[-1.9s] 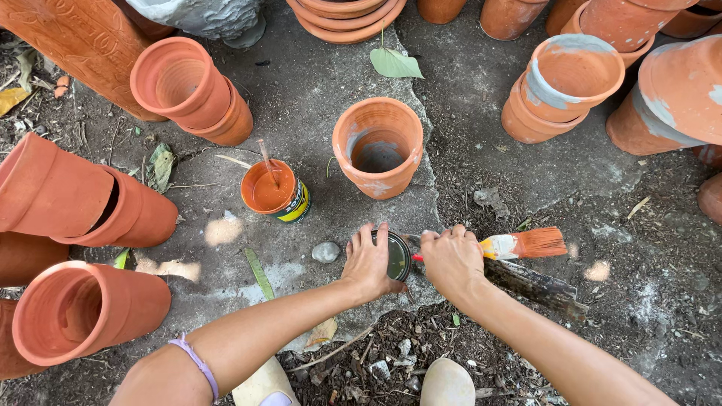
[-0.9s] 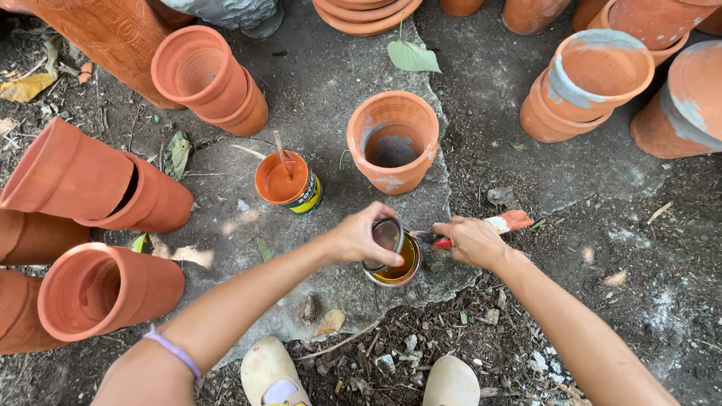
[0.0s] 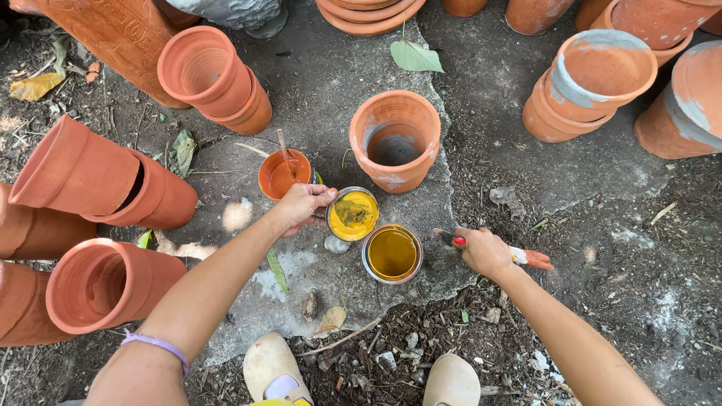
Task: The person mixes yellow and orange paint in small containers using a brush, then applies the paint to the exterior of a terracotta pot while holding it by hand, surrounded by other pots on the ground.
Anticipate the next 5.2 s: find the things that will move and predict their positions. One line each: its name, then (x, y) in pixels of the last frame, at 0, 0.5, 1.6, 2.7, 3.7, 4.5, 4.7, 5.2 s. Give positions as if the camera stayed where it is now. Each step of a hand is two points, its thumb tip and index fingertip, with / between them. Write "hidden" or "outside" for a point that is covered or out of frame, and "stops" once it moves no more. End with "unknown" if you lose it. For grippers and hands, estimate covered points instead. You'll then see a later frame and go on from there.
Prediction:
green can of yellow paint: (391, 254) (391, 254) (399, 251) (183, 204) (200, 198) (220, 193) stops
round metal paint can lid: (352, 214) (350, 232) (341, 296) stops
yellow-labelled can of orange paint: (289, 176) (289, 176) (289, 176) (298, 164) (250, 227) stops
paintbrush with yellow and red handle: (504, 253) (503, 241) (439, 244) (358, 214) (331, 193) (336, 200) stops
thin wooden stirring stick: (285, 152) (285, 152) (285, 152) (285, 152) (279, 208) (299, 196) stops
long worn metal blade: (447, 237) (447, 228) (469, 231) stops
left hand: (335, 191)/(340, 199) (337, 203)/(338, 212) (380, 272)/(378, 254) (179, 232)/(165, 165) (216, 221)/(178, 164) (252, 226)/(208, 165) stops
right hand: (468, 249)/(455, 234) (466, 240)/(456, 230) (418, 281)/(412, 220) (329, 172)/(332, 182) (281, 194)/(268, 177) (315, 191)/(321, 185) (311, 190)/(316, 181) (318, 194)/(318, 185)

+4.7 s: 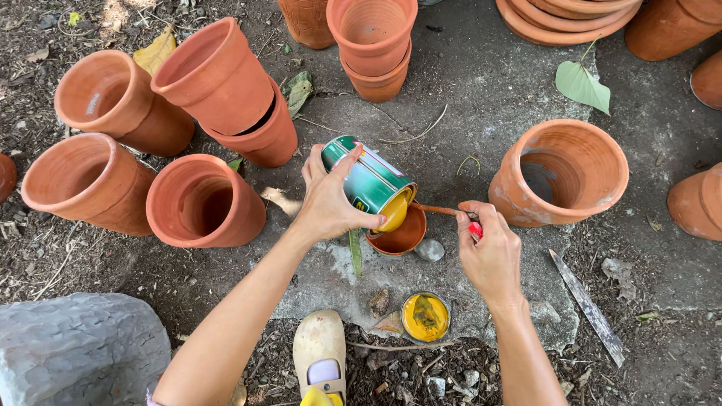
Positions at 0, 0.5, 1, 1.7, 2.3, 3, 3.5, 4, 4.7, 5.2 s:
green can of yellow paint: (369, 183) (369, 183) (369, 184) (363, 189) (365, 185) (366, 189) (365, 183) (361, 178) (360, 175) (348, 172)
paintbrush with yellow and red handle: (479, 233) (484, 236) (492, 249) (496, 252) (500, 244) (478, 207) (464, 206) (464, 202) (458, 215) (465, 211)
left hand: (380, 226)/(359, 147) (378, 227)/(358, 151) (379, 228)/(359, 151) (378, 222)/(355, 151) (365, 189)/(343, 147) (357, 194)/(343, 156) (355, 192)/(340, 150) (366, 196)/(334, 142) (372, 199)/(324, 144) (354, 182)/(310, 154)
right hand: (461, 214)/(467, 206) (465, 220)/(467, 210) (462, 221)/(463, 208) (455, 224)/(453, 210) (453, 214)/(452, 202) (506, 225)/(494, 208) (476, 220)/(474, 205) (507, 192)/(477, 199) (511, 196)/(478, 211) (529, 192)/(493, 207)

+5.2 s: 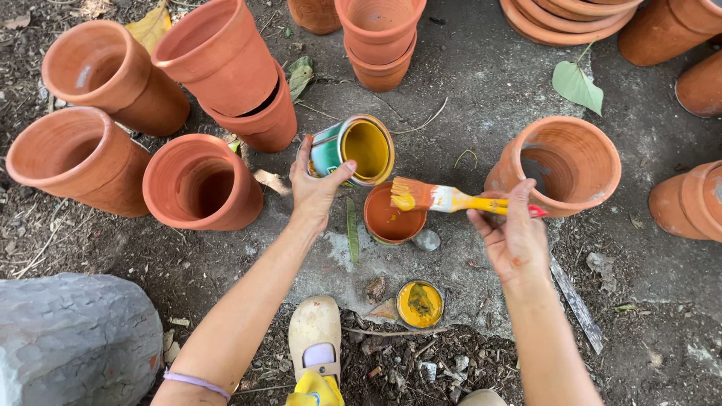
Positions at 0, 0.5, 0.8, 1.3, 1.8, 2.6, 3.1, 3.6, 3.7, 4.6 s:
green can of yellow paint: (353, 151) (321, 176) (317, 194) (306, 229) (300, 245) (293, 234) stops
paintbrush with yellow and red handle: (465, 201) (420, 260) (436, 267) (533, 246) (481, 199) (467, 191) (474, 175) (479, 182) (485, 177) (467, 198)
thin wooden stirring stick: (431, 206) (431, 206) (431, 206) (431, 206) (407, 209) (396, 210) (397, 195) hidden hidden hidden
left hand: (354, 165)/(309, 135) (300, 176)/(297, 170) (293, 192)/(305, 189) (282, 226)/(294, 215) (273, 239)/(274, 228) (350, 192)/(353, 189) (319, 170)/(324, 161) (325, 199)/(333, 180) (329, 204)/(336, 184) (336, 214)/(349, 194)
right hand: (530, 183)/(493, 197) (435, 297)/(415, 275) (459, 308)/(437, 283) (474, 224)/(479, 211) (418, 208)/(426, 196) (413, 217)/(413, 216) (420, 199)/(425, 193) (427, 205)/(430, 197) (427, 207)/(430, 204) (421, 215)/(423, 209)

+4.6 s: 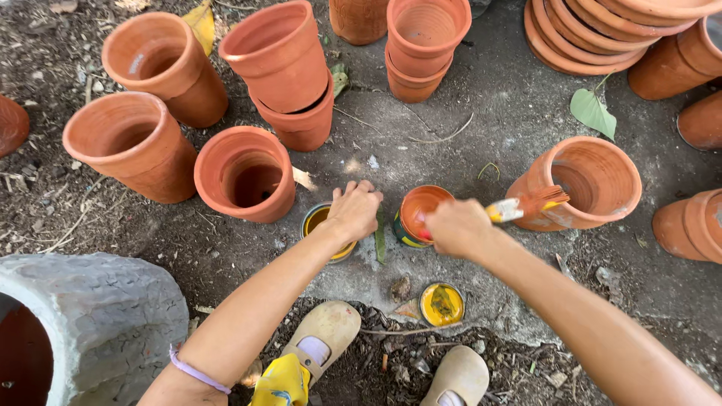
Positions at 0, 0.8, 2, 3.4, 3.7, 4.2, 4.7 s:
paintbrush with yellow and red handle: (494, 213) (502, 208) (494, 189) (481, 201) (475, 209) (484, 204) (480, 204)
left hand: (365, 219)/(377, 200) (365, 219)/(378, 200) (411, 311)/(420, 293) (445, 320)/(459, 309) (444, 320)/(460, 311) (445, 315)/(456, 309) (448, 311)/(467, 309)
right hand: (448, 225)/(449, 220) (453, 224)/(455, 217) (433, 218)/(439, 211) (426, 224)/(433, 220) stops

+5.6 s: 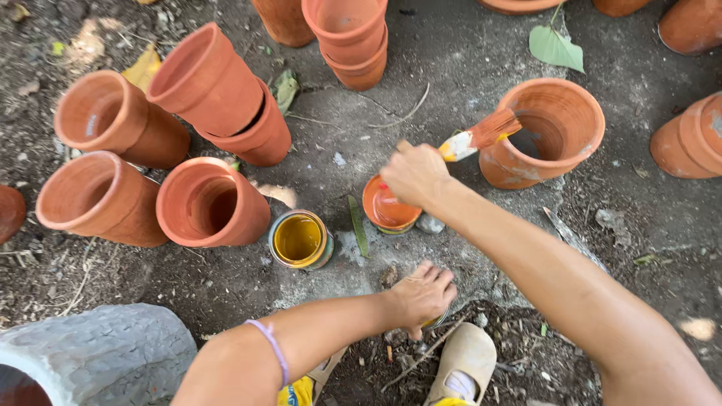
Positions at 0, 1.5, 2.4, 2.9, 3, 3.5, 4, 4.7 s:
round metal paint can lid: (426, 319) (296, 233) (309, 235) stops
yellow-labelled can of orange paint: (391, 204) (391, 204) (391, 204) (391, 204) (391, 204) (391, 204) (384, 197) (360, 245)
paintbrush with yellow and red handle: (449, 152) (467, 171) (468, 155) (450, 171) (456, 158) (454, 171) (470, 183) (510, 237)
left hand: (412, 338)/(445, 290) (308, 260)/(272, 222) (320, 266)/(296, 234) (303, 263)/(307, 245) (301, 267)/(307, 248) (381, 221)/(384, 216) (387, 215)/(383, 216) (410, 248)/(396, 251)
right hand: (398, 192)/(404, 188) (418, 200)/(422, 192) (416, 194)/(422, 186) (400, 197)/(406, 193) (403, 193)/(406, 189) (407, 197)/(411, 192) (429, 216)/(431, 216) (452, 251)/(458, 246)

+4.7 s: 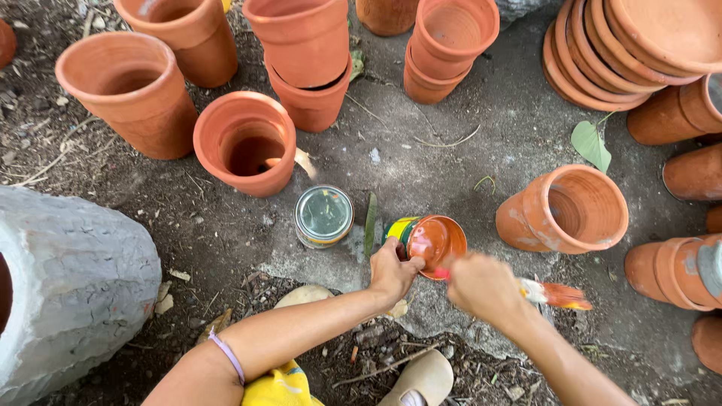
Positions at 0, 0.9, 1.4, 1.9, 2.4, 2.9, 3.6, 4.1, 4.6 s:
paintbrush with yellow and red handle: (519, 289) (527, 277) (521, 272) (514, 282) (511, 282) (514, 276) (507, 280) (510, 288) (511, 290)
right hand: (460, 280)/(466, 277) (465, 262)/(471, 254) (464, 257)/(463, 251) (463, 263)/(458, 257) (457, 263)/(458, 262) (459, 256)/(455, 251) (448, 274)/(455, 274) (454, 285)/(461, 280) (453, 286)/(461, 281)

